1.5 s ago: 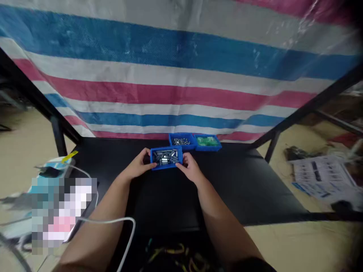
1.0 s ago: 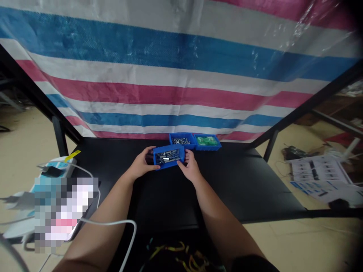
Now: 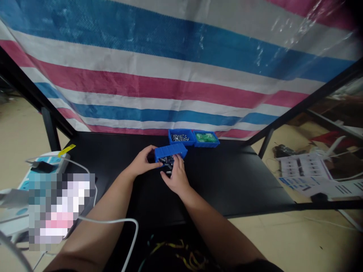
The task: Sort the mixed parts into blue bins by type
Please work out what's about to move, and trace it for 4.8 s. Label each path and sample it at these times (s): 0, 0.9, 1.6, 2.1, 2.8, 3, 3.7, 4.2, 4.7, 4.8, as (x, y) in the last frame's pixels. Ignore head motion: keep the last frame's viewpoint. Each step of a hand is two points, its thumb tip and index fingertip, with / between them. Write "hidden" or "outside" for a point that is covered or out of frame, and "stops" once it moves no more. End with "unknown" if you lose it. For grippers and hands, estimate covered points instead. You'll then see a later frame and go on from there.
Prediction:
blue plastic bin: (171, 153) (172, 153) (171, 152) (169, 150) (170, 150) (169, 150) (170, 150) (164, 149) (151, 144) (150, 143)
pile of grey cylindrical parts: (167, 162) (166, 167) (165, 168) (164, 168) (162, 171) (161, 171) (158, 175) stops
left hand: (162, 165)/(160, 152) (162, 166)/(162, 149) (161, 163)/(160, 148) (161, 161)/(158, 148) (161, 160)/(158, 147) (161, 159)/(158, 147) (162, 160)/(158, 146) (156, 151)/(151, 140) (142, 141)/(136, 138) (140, 140)/(134, 138)
right hand: (163, 171)/(173, 154) (156, 177)/(168, 156) (159, 176)/(169, 157) (160, 176)/(166, 157) (159, 178)/(163, 161) (158, 179)/(162, 161) (155, 183)/(156, 166) stops

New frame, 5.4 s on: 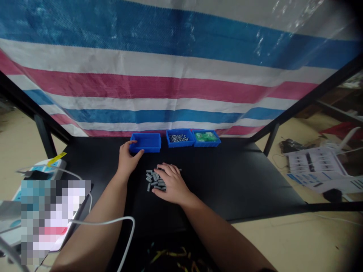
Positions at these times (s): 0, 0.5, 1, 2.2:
pile of grey cylindrical parts: (155, 181) (156, 179) (155, 180) (169, 177)
left hand: (142, 151)/(136, 142) (137, 146)/(134, 143) (144, 151)/(143, 148) (170, 198)/(172, 163)
right hand: (154, 191)/(153, 171) (152, 191)/(158, 167) (152, 193)/(156, 167) (186, 151)/(187, 143)

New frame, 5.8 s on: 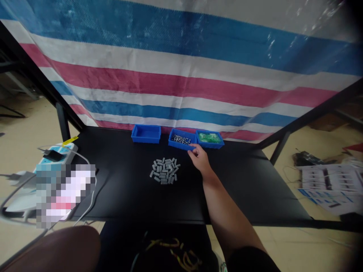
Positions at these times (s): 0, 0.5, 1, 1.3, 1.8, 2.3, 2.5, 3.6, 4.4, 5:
blue plastic bin: (183, 139) (182, 139) (182, 140) (182, 144) (178, 146) (178, 143) (181, 145) (177, 148) (175, 149) (175, 150)
pile of small silver screws: (181, 140) (182, 140) (181, 141) (182, 144) (176, 147) (175, 145) (178, 147) (175, 149) (171, 154) (170, 155)
right hand: (189, 151)/(189, 146) (189, 151)/(189, 146) (187, 149)/(189, 150) (190, 148)/(193, 153) (188, 148)/(196, 143) (190, 148)/(194, 142) (194, 148)/(197, 143) (190, 153)/(193, 147) (187, 155)/(189, 149) (187, 156)/(188, 149)

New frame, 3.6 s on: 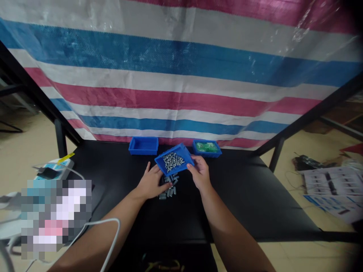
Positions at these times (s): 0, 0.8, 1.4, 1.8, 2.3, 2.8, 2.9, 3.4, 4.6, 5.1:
blue plastic bin: (174, 159) (173, 161) (172, 162) (172, 162) (172, 162) (177, 155) (177, 155) (178, 155) (192, 161) (192, 169)
pile of small silver screws: (172, 161) (168, 166) (167, 167) (167, 167) (167, 167) (173, 159) (173, 159) (172, 161) (186, 168) (186, 176)
right hand: (187, 164)/(190, 158) (185, 167)/(187, 160) (184, 168)/(186, 161) (184, 168)/(185, 161) (185, 167)/(186, 160) (187, 162)/(190, 156) (186, 163)/(189, 157) (187, 162)/(190, 156) (204, 166)/(207, 159) (205, 179)/(207, 172)

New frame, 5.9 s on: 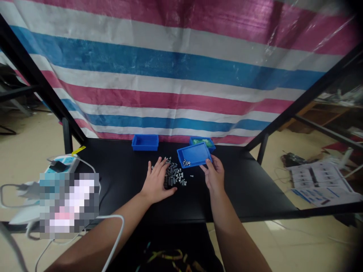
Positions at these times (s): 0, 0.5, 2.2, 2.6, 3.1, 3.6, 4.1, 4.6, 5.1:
blue plastic bin: (195, 155) (155, 153) (214, 168) stops
pile of grey cylindrical parts: (173, 175) (167, 175) (167, 175) (167, 175) (170, 174) (168, 174) (166, 172) (167, 174) (164, 175)
pile of small silver screws: (179, 176) (179, 176) (179, 176) (179, 176) (171, 164) (169, 165) hidden hidden hidden
left hand: (175, 188)/(170, 165) (151, 176)/(134, 156) (159, 189)/(156, 167) (158, 187)/(159, 173) (166, 185)/(170, 170) (170, 181)/(170, 164) (173, 172)/(170, 153) (168, 173)/(169, 161) (161, 182)/(159, 161)
right hand: (207, 159)/(210, 156) (166, 157)/(169, 150) (223, 176)/(229, 181) (186, 197)/(188, 185) (177, 182)/(175, 168) (175, 180)/(170, 167) (162, 184)/(167, 154) (164, 182)/(166, 163) (169, 179)/(172, 162)

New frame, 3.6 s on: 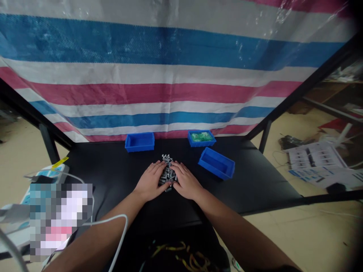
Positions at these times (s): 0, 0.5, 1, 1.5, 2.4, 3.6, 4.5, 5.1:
left hand: (170, 183)/(168, 164) (172, 172)/(168, 152) (167, 175)/(168, 161) (161, 185)/(156, 163) (147, 176)/(147, 167) (158, 187)/(154, 169) (166, 185)/(166, 158) (163, 194)/(166, 161)
right hand: (175, 181)/(169, 167) (162, 187)/(164, 153) (163, 185)/(164, 163) (169, 181)/(171, 162) (191, 175)/(187, 166) (174, 194)/(180, 166) (166, 182)/(164, 159) (165, 191)/(164, 162)

